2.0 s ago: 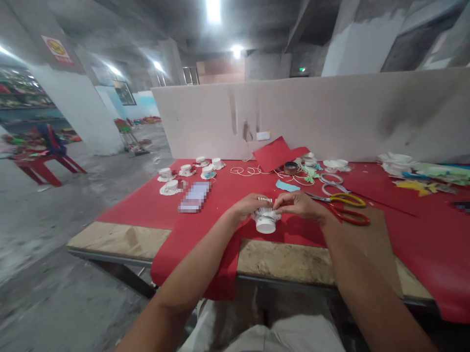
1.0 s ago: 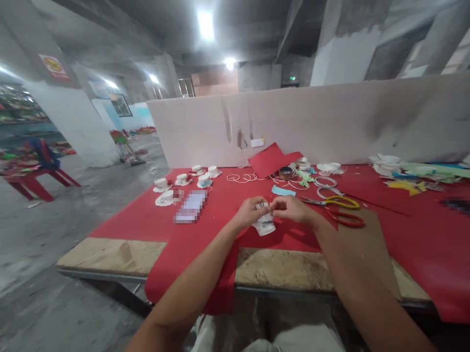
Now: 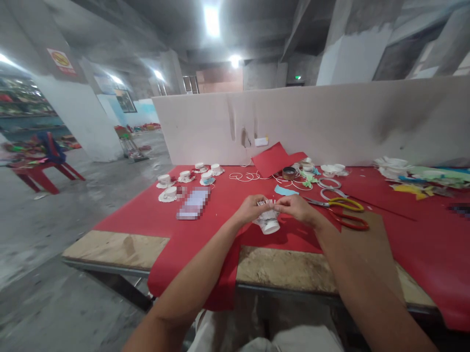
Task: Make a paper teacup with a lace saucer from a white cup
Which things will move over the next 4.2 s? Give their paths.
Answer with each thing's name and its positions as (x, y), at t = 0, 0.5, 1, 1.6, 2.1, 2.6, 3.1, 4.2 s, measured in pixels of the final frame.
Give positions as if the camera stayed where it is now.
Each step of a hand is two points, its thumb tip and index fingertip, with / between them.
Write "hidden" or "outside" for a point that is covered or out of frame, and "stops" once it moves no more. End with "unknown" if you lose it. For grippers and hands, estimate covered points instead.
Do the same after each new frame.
white paper cup with fringed rim: (268, 220) (267, 221) (268, 220) (269, 221) (272, 218) (270, 218) (271, 220) (268, 202)
left hand: (274, 205)/(269, 209) (273, 207)/(268, 210) (272, 207)/(269, 211) (274, 204)/(269, 210) (270, 200)/(266, 205) (270, 204)/(266, 207) (271, 206)/(268, 208) (260, 193)/(263, 195)
right hand: (273, 208)/(278, 214) (276, 208)/(275, 213) (274, 209)/(277, 214) (274, 210)/(276, 215) (282, 199)/(275, 204) (274, 205)/(273, 209) (273, 207)/(274, 212) (282, 197)/(276, 197)

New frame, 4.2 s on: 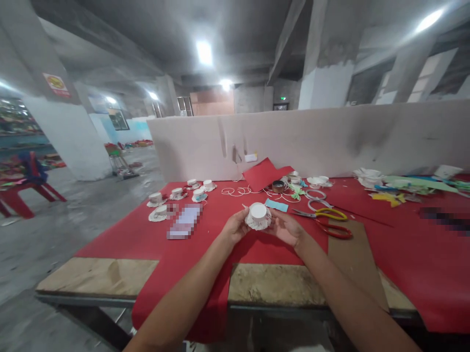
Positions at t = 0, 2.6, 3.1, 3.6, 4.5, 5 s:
white paper cup with fringed rim: (258, 216) (268, 205) (269, 202) (273, 199) (260, 214) (259, 217)
right hand: (270, 211)/(265, 211) (275, 213)/(277, 208) (275, 211)/(279, 207) (280, 208)/(283, 206) (270, 213)/(269, 212) (271, 212)/(269, 213)

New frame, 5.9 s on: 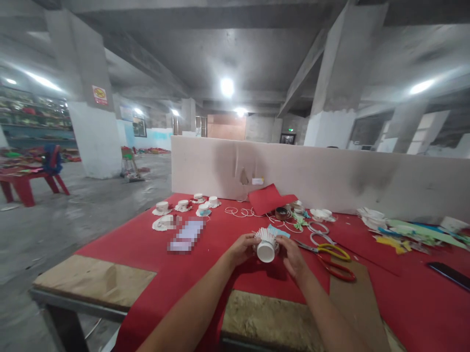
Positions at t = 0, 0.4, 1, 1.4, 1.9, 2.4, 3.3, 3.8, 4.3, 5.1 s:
left hand: (261, 241)/(265, 242) (262, 241)/(264, 240) (264, 244)/(266, 243) (264, 245)/(265, 245) (263, 243)/(265, 241) (264, 243)/(265, 241) (266, 247)/(260, 243) stops
right hand: (276, 240)/(277, 241) (275, 239)/(275, 240) (269, 244)/(269, 246) (269, 243)/(269, 246) (272, 240)/(271, 245) (272, 245)/(271, 246) stops

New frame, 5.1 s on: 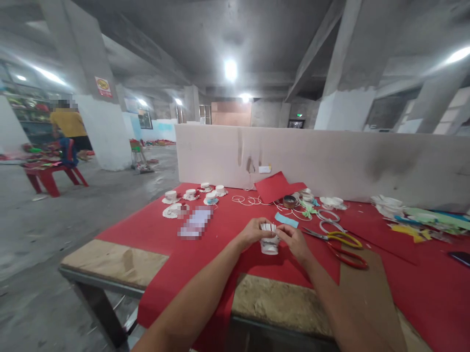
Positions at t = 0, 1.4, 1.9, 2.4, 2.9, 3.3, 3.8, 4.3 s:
white paper cup with fringed rim: (269, 241) (272, 236) (272, 227) (277, 220) (272, 224) (271, 225) (271, 226) (271, 229)
left hand: (276, 235)/(273, 230) (266, 219)/(268, 218) (258, 216)/(265, 222) (272, 207)/(277, 213) (273, 220)/(276, 220) (276, 219)/(277, 221) stops

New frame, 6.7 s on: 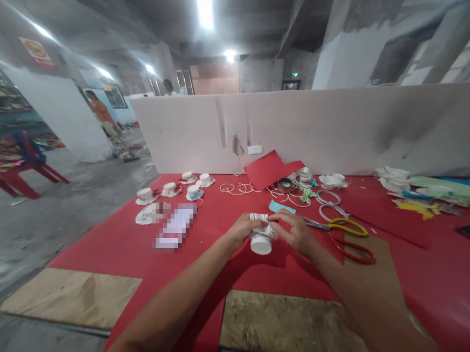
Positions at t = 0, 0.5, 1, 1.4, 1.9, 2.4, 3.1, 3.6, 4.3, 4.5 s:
right hand: (273, 224)/(267, 223) (276, 228)/(269, 228) (275, 233)/(270, 234) (275, 233)/(274, 236) (276, 224)/(275, 227) (275, 224)/(274, 223) (275, 224)/(274, 230) (276, 226)/(277, 235) (275, 229)/(271, 228) (275, 228)/(271, 229)

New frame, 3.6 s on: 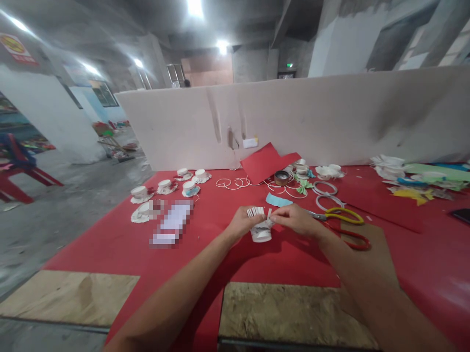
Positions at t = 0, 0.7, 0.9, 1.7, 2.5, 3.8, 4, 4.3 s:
right hand: (272, 218)/(274, 226) (271, 221)/(267, 220) (271, 220)/(267, 221) (274, 217)/(271, 216) (274, 223)/(270, 224) (274, 218)/(272, 218) (273, 218)/(272, 218) (274, 212)/(272, 214)

